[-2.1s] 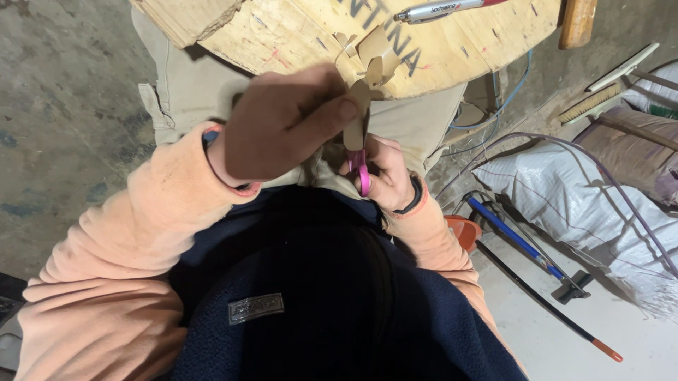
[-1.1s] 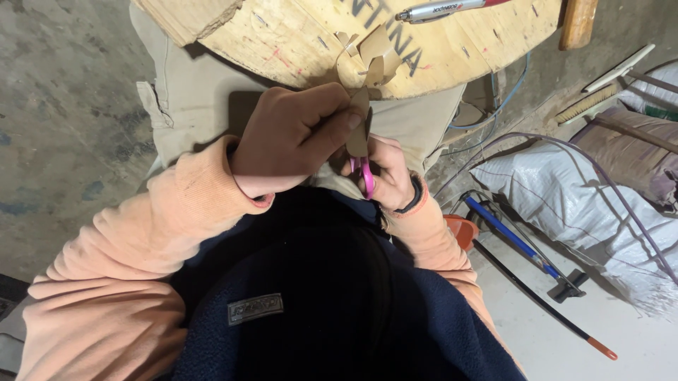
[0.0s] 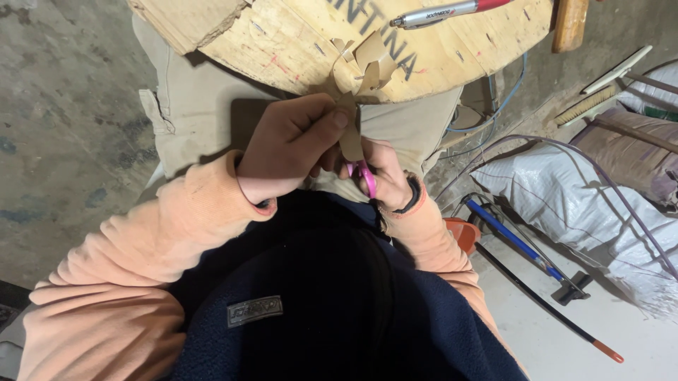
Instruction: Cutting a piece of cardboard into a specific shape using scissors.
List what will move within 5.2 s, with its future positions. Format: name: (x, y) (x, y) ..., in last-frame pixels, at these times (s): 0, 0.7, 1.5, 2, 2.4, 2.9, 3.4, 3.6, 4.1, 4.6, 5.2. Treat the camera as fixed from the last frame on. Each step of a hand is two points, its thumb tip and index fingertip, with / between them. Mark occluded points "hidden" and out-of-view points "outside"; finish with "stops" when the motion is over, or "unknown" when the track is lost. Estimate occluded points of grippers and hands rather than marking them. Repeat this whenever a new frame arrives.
pink-handled scissors: (361, 167) (361, 165) (359, 167) (355, 156) (352, 148) (357, 156) (380, 156) (370, 154) (381, 153) (464, 145) (465, 224)
narrow brown cardboard piece: (350, 129) (351, 130) (352, 132) (356, 127) (354, 120) outside outside outside outside outside hidden
bunch of cardboard scraps: (370, 56) (370, 56) (370, 56) (370, 56) (370, 56) (370, 56) (342, 36) (329, 26) (323, 48) hidden hidden
left hand: (343, 116)/(343, 144) (342, 124)/(352, 142) (339, 125)/(347, 148) (341, 120)/(349, 140) (339, 109)/(345, 130) outside (296, 68)/(317, 23) (316, 56)/outside (315, 7)/(326, 4) (337, 136)/(346, 131) (482, 125)/(479, 122)
right hand: (365, 184)/(345, 172) (366, 183)/(345, 169) (360, 182)/(342, 168) (347, 176)/(346, 167) (335, 155)/(341, 143) (336, 180)/(336, 162) (368, 179)/(337, 151) (353, 186)/(333, 152) (362, 174)/(345, 145) (438, 138)/(434, 137) (460, 224)/(450, 212)

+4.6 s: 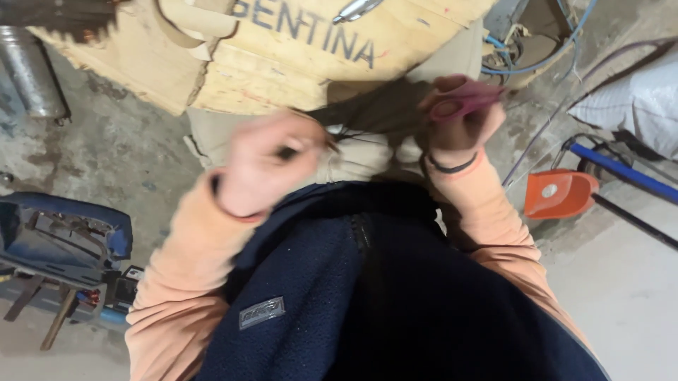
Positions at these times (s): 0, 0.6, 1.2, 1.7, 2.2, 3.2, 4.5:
pink-handled scissors: (471, 101) (528, 178) (545, 171) (564, 142) (572, 103) (611, 100) (420, 195)
left hand: (319, 142)/(323, 135) (513, 64)/(511, 60) unknown
right hand: (440, 104)/(437, 103) (518, 180)/(508, 168) (502, 159)/(487, 151) (528, 155)/(518, 142) (548, 116)/(547, 110) (585, 88)/(588, 85) (395, 193)/(392, 178)

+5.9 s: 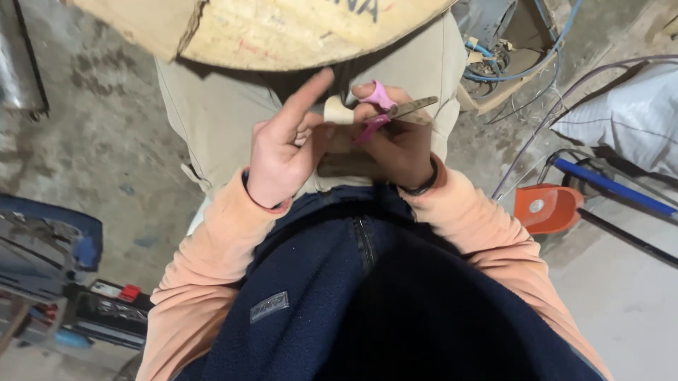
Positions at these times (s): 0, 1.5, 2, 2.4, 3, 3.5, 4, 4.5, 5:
pink-handled scissors: (390, 112) (354, 153) (354, 152) (353, 150) stops
curved brown cardboard piece: (338, 110) (324, 109) (323, 109) (321, 109) (322, 110) (322, 110) (326, 115) stops
left hand: (325, 129)/(324, 78) (312, 124)/(314, 78) (311, 126)/(311, 78) (311, 125)/(312, 78) (315, 128)/(315, 78) (316, 126)/(316, 78) (320, 135)/(319, 83) (320, 135)/(319, 85) (323, 141)/(321, 87)
right hand: (358, 131)/(363, 95) (348, 173)/(352, 158) (348, 176)/(354, 157) (345, 169)/(353, 159) (352, 169)/(348, 156) (347, 169)/(351, 161) (352, 166)/(342, 155) stops

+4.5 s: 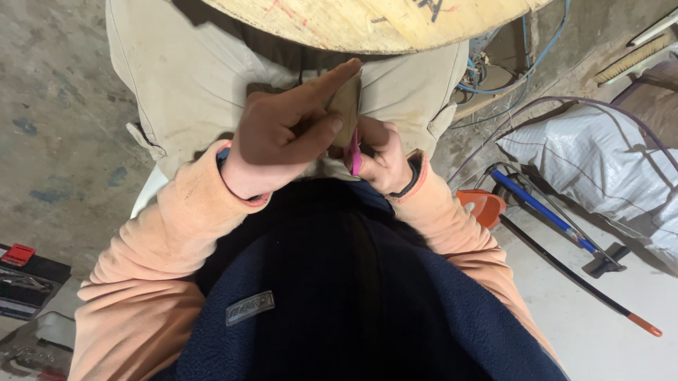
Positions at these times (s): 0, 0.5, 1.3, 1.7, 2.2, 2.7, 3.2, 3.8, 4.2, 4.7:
pink-handled scissors: (355, 135) (357, 139) (358, 140) (365, 121) (411, 126) (422, 139) (414, 123) (346, 132) stops
curved brown cardboard piece: (343, 104) (347, 106) (345, 113) (346, 119) (333, 138) (351, 109) (323, 92) (309, 85) stops
left hand: (330, 124)/(348, 62) (331, 132)/(348, 65) (334, 137)/(350, 69) (330, 134)/(350, 75) (321, 161)/(346, 123) (341, 128)/(349, 77) (320, 93)/(321, 83) (310, 90)/(297, 77) (314, 89)/(302, 77) (317, 90)/(304, 77)
right hand: (345, 160)/(336, 142) (345, 161)/(335, 137) (353, 167)/(336, 135) (357, 158)/(342, 124) (358, 149)/(377, 76) (369, 127)/(411, 73) (370, 128)/(374, 96) (336, 165)/(330, 137) (343, 169)/(330, 140) (350, 172)/(332, 145)

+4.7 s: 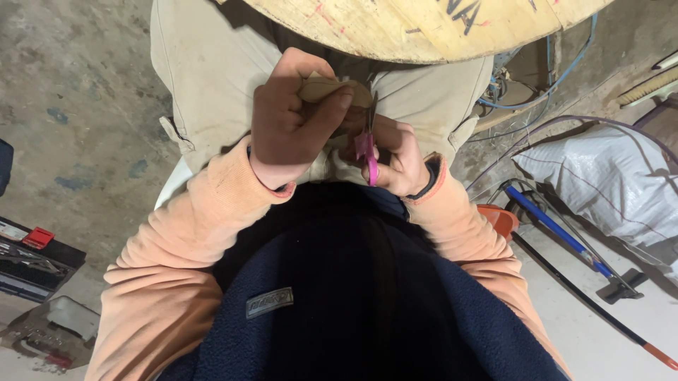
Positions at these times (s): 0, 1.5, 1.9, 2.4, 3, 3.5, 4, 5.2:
pink-handled scissors: (369, 138) (361, 139) (412, 135) (426, 136) (357, 127) (360, 140) (363, 142) (362, 136)
curved brown cardboard piece: (337, 92) (321, 85) (337, 115) (365, 120) (340, 92) (346, 95) (346, 98) (345, 92)
left hand: (342, 96)/(332, 83) (328, 94)/(322, 75) (346, 133)/(344, 115) (366, 128)/(368, 110) (332, 88)/(328, 87) (344, 90)/(333, 95) (344, 93)/(331, 98) (342, 87)/(330, 100)
right hand: (368, 176)/(351, 150) (359, 170)/(354, 159) (356, 158)/(367, 138) (371, 144)/(401, 80) (354, 156)/(348, 146) (351, 169)/(346, 149) (361, 177)/(352, 159) (356, 167)/(352, 156)

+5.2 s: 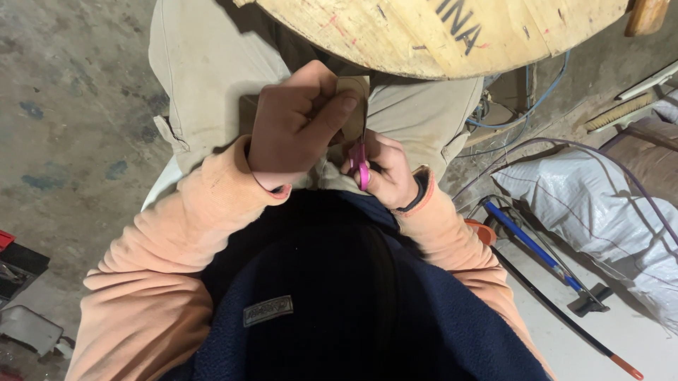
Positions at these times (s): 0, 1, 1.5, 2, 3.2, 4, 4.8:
curved brown cardboard piece: (353, 102) (358, 114) (355, 112) (351, 121) (333, 127) (320, 136) (312, 147)
left hand: (350, 97)/(337, 108) (357, 108)/(338, 117) (352, 106)/(339, 116) (353, 113)/(352, 115) (339, 116)/(342, 115) (327, 125)/(329, 121) (319, 140)/(314, 146)
right hand: (355, 176)/(349, 165) (365, 177)/(355, 165) (362, 174)/(353, 165) (365, 176)/(351, 162) (358, 179)/(352, 168) (354, 181)/(354, 173) (361, 189)/(356, 177)

